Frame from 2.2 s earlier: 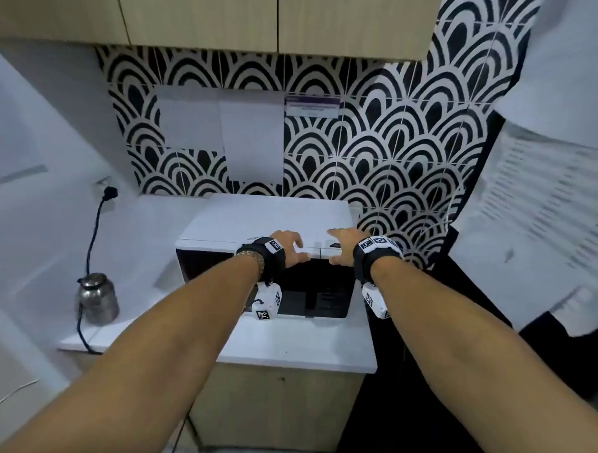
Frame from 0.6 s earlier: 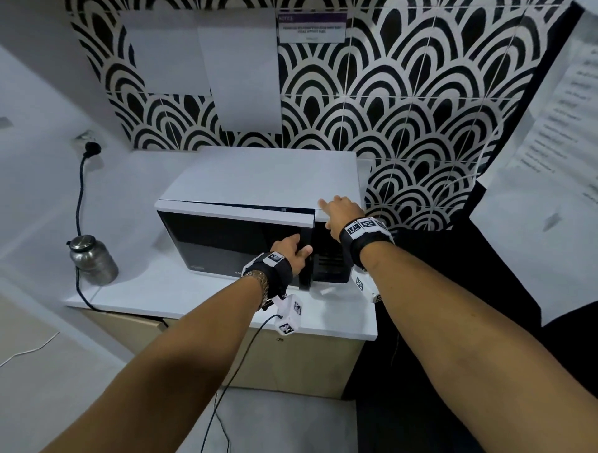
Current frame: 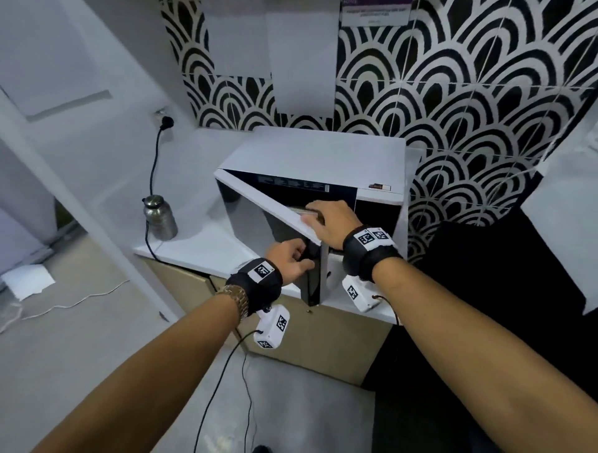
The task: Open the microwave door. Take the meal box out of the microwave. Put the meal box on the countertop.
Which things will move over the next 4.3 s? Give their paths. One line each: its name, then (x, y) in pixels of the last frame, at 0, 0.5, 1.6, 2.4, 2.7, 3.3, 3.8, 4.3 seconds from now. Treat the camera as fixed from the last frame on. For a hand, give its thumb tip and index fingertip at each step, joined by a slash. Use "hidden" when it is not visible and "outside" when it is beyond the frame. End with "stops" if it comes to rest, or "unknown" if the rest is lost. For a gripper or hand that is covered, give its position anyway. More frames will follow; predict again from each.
microwave door with dark glass: (268, 234) (236, 265) (199, 245) stops
beige meal box with brown lid: hidden (305, 213) (298, 210) (295, 210) (295, 208) (285, 199) (210, 134) (150, 132)
left hand: (310, 263)/(302, 262) (285, 194)/(289, 202) (291, 203)/(282, 211) (289, 202)/(275, 213) (284, 211)/(269, 217) (284, 212)/(260, 190) (192, 118)/(189, 126) (140, 128)/(154, 134)
right hand: (304, 216)/(306, 209) (245, 269)/(250, 277) (301, 209)/(314, 221) (300, 205)/(320, 213) (301, 215)/(325, 211) (296, 202)/(319, 182) (230, 130)/(245, 108) (165, 124)/(188, 111)

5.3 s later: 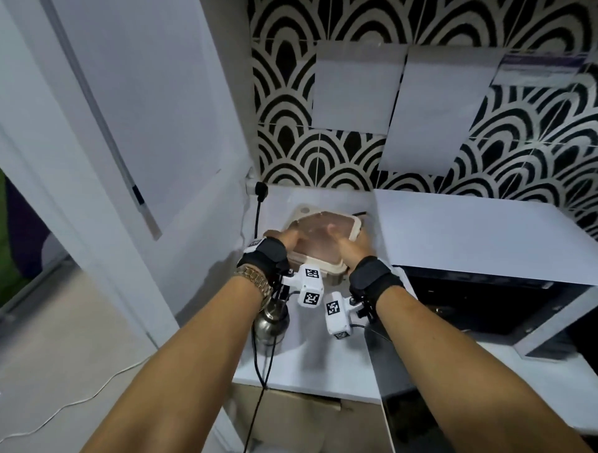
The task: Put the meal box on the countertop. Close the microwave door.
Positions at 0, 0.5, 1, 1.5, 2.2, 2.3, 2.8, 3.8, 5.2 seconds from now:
microwave door with dark glass: (402, 378) (402, 378) (402, 378) (402, 378) (402, 378) (402, 378) (402, 378) (411, 411) (469, 324)
beige meal box with brown lid: (321, 241) (320, 263) (316, 270) (316, 269) (315, 269) (316, 269) (317, 277) stops
left hand: (315, 232)/(300, 243) (309, 255)/(299, 265) (308, 258)/(304, 261) (308, 257)/(300, 259) (309, 263)/(297, 260) (313, 261)/(299, 254) (332, 226)/(315, 218) (445, 387)/(444, 351) (553, 359)/(547, 285)
right hand: (325, 219)/(345, 229) (310, 254)/(340, 261) (307, 267)/(325, 272) (315, 267)/(337, 259) (311, 265)/(329, 249) (311, 261)/(330, 247) (322, 229)/(343, 212) (444, 340)/(442, 297) (565, 316)/(566, 282)

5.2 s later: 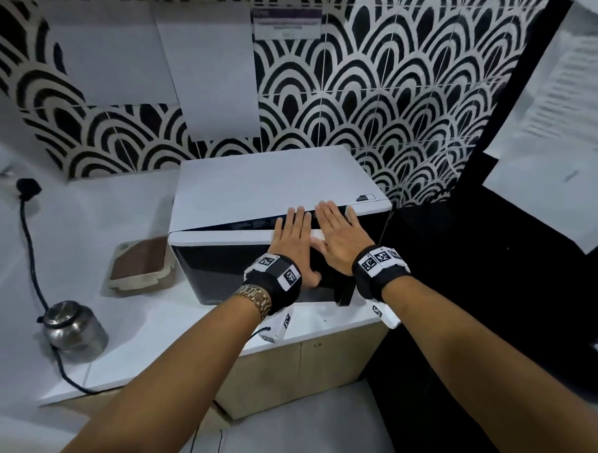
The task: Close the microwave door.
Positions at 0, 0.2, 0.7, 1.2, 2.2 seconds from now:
microwave door with dark glass: (257, 266) (252, 265) (257, 258) (264, 253) (273, 256)
left hand: (313, 273)/(304, 215) (318, 268)/(302, 211) (315, 259)/(302, 206) (316, 254)/(303, 201) (308, 260)/(300, 207)
right hand: (311, 236)/(320, 208) (311, 232)/(317, 203) (311, 245)/(319, 197) (313, 243)/(313, 194) (316, 254)/(314, 198)

